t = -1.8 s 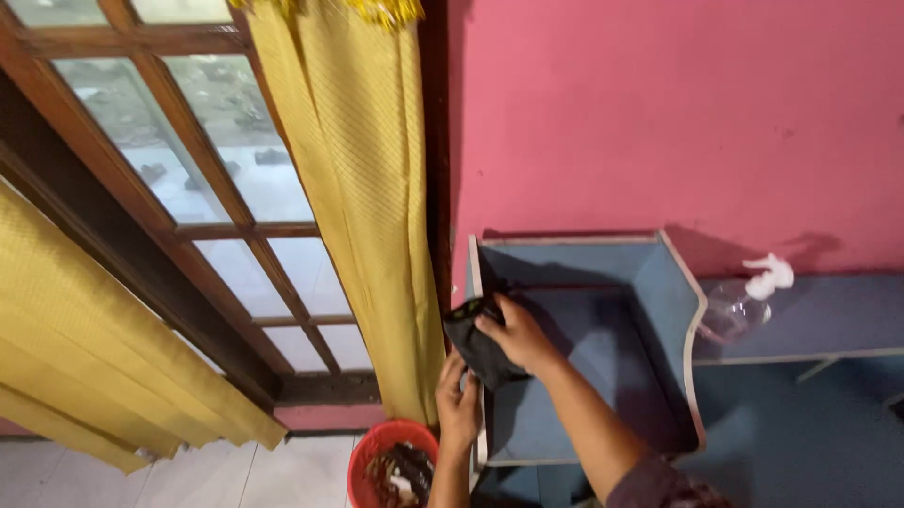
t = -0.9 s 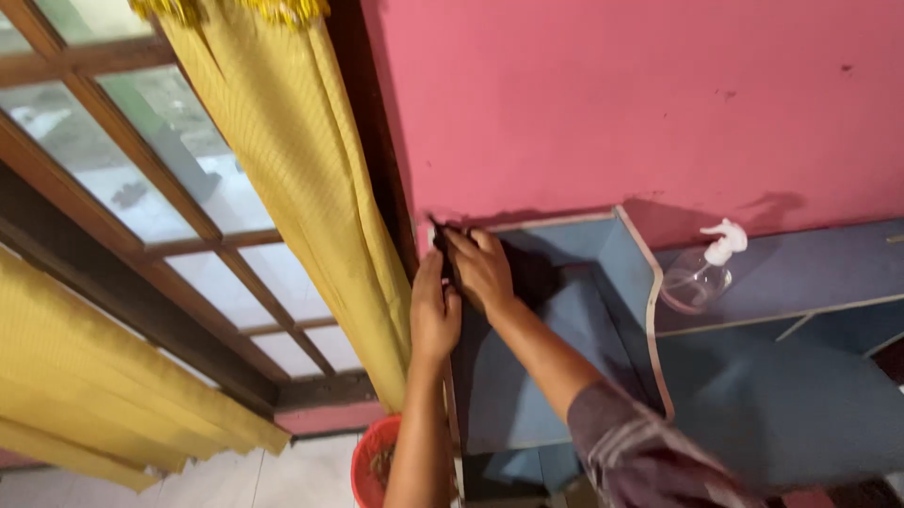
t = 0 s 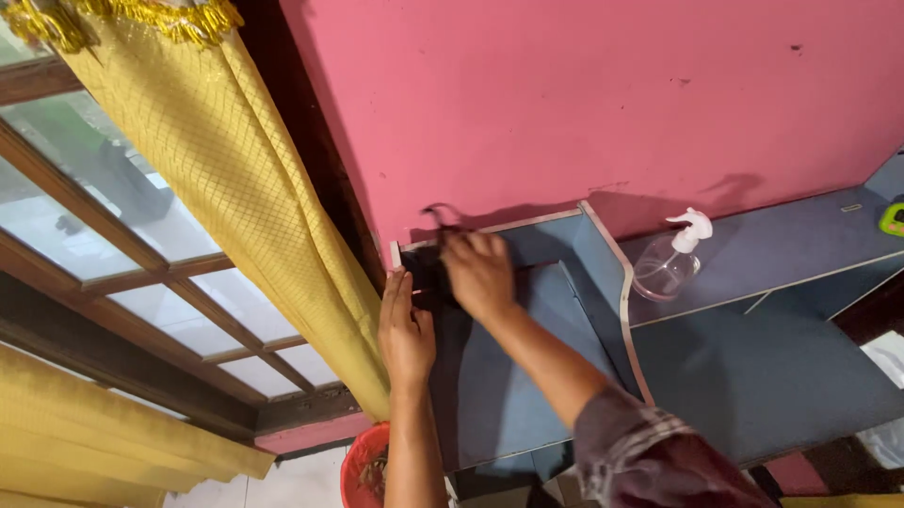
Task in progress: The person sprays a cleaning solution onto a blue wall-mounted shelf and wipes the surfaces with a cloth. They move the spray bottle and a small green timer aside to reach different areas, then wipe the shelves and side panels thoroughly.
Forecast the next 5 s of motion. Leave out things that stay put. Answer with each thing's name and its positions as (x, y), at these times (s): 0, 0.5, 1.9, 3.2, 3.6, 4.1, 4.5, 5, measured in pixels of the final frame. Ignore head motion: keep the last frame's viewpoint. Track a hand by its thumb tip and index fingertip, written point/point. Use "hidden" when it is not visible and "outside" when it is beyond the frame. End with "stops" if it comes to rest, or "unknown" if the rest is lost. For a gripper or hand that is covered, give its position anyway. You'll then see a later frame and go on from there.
dark grey and olive green cloth: (441, 271) (472, 260) (517, 274) (693, 326) (618, 280) (614, 260) (619, 261) (609, 253)
left hand: (413, 310)/(407, 272) (415, 310)/(407, 272) (471, 278)/(457, 237) (486, 274)/(461, 239) (602, 272)/(584, 238) (596, 244)/(579, 218) (591, 249)/(585, 223) (587, 250)/(578, 220)
right hand: (456, 250)/(455, 238) (461, 252)/(462, 248) (504, 246)/(500, 235) (744, 295)/(753, 268) (606, 241)/(608, 236) (577, 206)/(582, 208) (578, 205)/(580, 204) (571, 210)/(577, 207)

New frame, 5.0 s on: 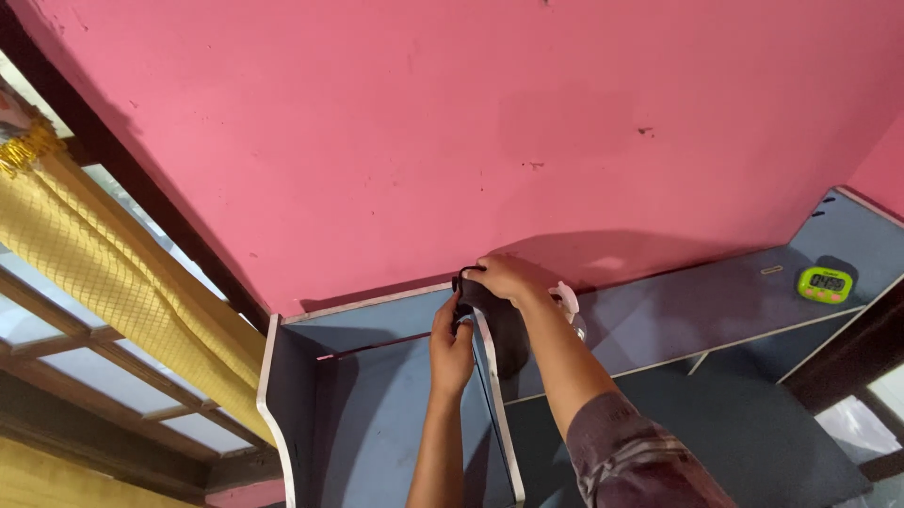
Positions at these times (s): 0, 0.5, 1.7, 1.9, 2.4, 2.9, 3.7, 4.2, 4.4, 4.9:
dark grey and olive green cloth: (499, 322) (488, 299) (506, 385) (509, 387) (500, 377) (512, 425) (506, 387) (500, 383) (501, 376) (501, 385)
left hand: (465, 321)/(459, 291) (466, 330)/(457, 302) (488, 365)/(489, 361) (492, 365)/(492, 364) (485, 357)/(476, 341) (469, 348)/(476, 334) (493, 348)/(495, 327) (498, 354)/(493, 317) (494, 346)/(482, 305) (498, 350)/(487, 308)
right hand: (466, 276)/(481, 271) (474, 265)/(489, 254) (496, 356)/(509, 360) (497, 353)/(512, 357) (491, 340)/(497, 348) (516, 415)/(515, 391) (500, 339)/(498, 330) (493, 334)/(489, 300) (490, 338)/(486, 294) (490, 349)/(490, 311)

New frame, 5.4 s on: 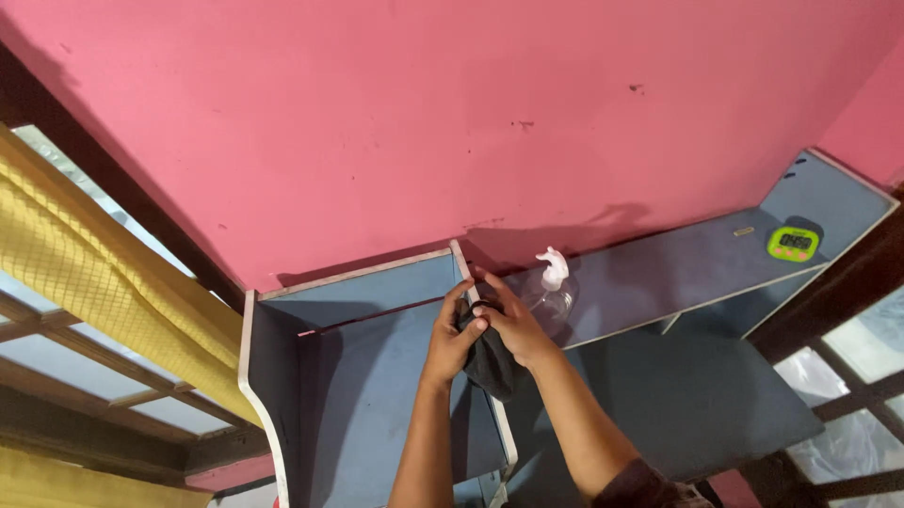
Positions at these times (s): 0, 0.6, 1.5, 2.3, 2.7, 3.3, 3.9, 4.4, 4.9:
dark grey and olive green cloth: (490, 353) (488, 335) (484, 330) (478, 325) (477, 321) (482, 320) (476, 373) (445, 395) (417, 436)
left hand: (487, 319)/(472, 282) (485, 317)/(461, 278) (467, 294)/(455, 269) (459, 289)/(452, 271) (452, 288)/(450, 272) (453, 289)/(452, 275) (440, 343)/(450, 344) (395, 386)/(406, 370) (259, 445)/(272, 426)
right hand: (477, 309)/(476, 274) (468, 280)/(468, 253) (463, 263)/(464, 262) (456, 253)/(459, 251) (454, 251)/(461, 256) (455, 251)/(467, 238) (482, 336)/(498, 337) (458, 367)/(443, 373) (345, 500)/(352, 490)

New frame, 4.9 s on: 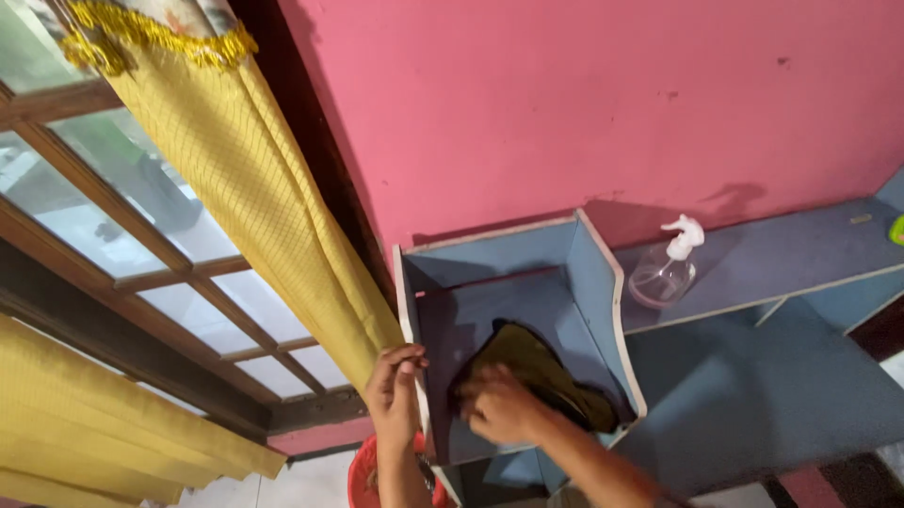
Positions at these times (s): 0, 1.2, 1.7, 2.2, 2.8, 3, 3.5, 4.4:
dark grey and olive green cloth: (534, 378) (538, 392) (571, 393) (579, 420) (593, 420) (599, 419) (583, 420) (507, 460)
left hand: (414, 362)/(420, 349) (422, 402)/(416, 380) (420, 407)/(402, 387) (433, 403)/(403, 375) (508, 406)/(508, 370) (516, 402)/(514, 366) (510, 404)/(507, 371) (393, 437)/(395, 418)
right hand: (471, 428)/(472, 423) (473, 456)/(469, 412) (534, 436)/(514, 426) (521, 446)/(518, 428) (578, 437)/(576, 419) (582, 437)/(569, 407) (559, 451)/(548, 417) (478, 451)/(481, 416)

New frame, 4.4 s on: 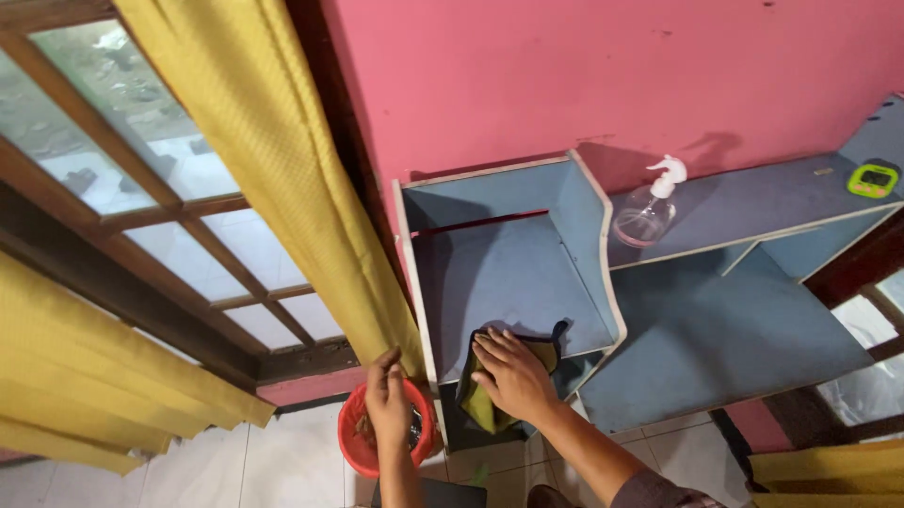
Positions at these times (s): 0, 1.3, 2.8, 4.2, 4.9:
dark grey and olive green cloth: (501, 381) (447, 362) (450, 338) (538, 329) (524, 333)
left hand: (393, 365)/(394, 349) (398, 346)/(415, 333) (405, 354)/(416, 346) (468, 331)/(458, 313) (511, 331)/(500, 313)
right hand: (474, 374)/(476, 344) (416, 381)/(440, 342) (414, 288)/(443, 286) (553, 307)/(564, 308) (500, 329)/(493, 300)

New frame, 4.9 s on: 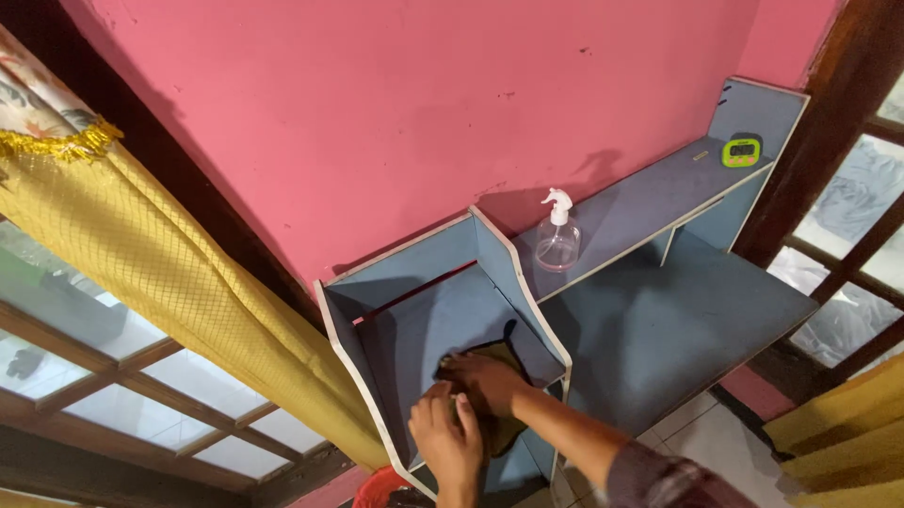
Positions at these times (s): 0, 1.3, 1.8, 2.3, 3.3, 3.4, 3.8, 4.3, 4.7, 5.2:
dark grey and olive green cloth: (487, 388) (484, 299) (503, 291) (503, 277) (490, 307) (492, 320) (500, 356) (461, 385) (436, 396) (432, 403)
clear spray bottle with white trigger: (557, 237) (557, 237) (557, 237) (557, 237) (557, 226) (555, 241) (599, 329) (572, 375) (541, 393) (535, 411)
left hand: (464, 396)/(450, 381) (463, 293)/(473, 276) (515, 281)/(526, 281) (520, 279)/(526, 272) (487, 298)/(482, 273) (489, 304)/(484, 281) (489, 339)/(480, 318) (443, 396)/(438, 371) (409, 391)/(410, 368) (440, 399)/(422, 377)
right hand: (463, 392)/(449, 365) (548, 272)/(540, 260) (560, 298)/(543, 299) (565, 292)/(541, 287) (544, 208)/(557, 184) (551, 212)/(554, 195) (591, 295)/(570, 277) (532, 377)/(525, 354) (498, 388)/(494, 358) (490, 412)/(480, 380)

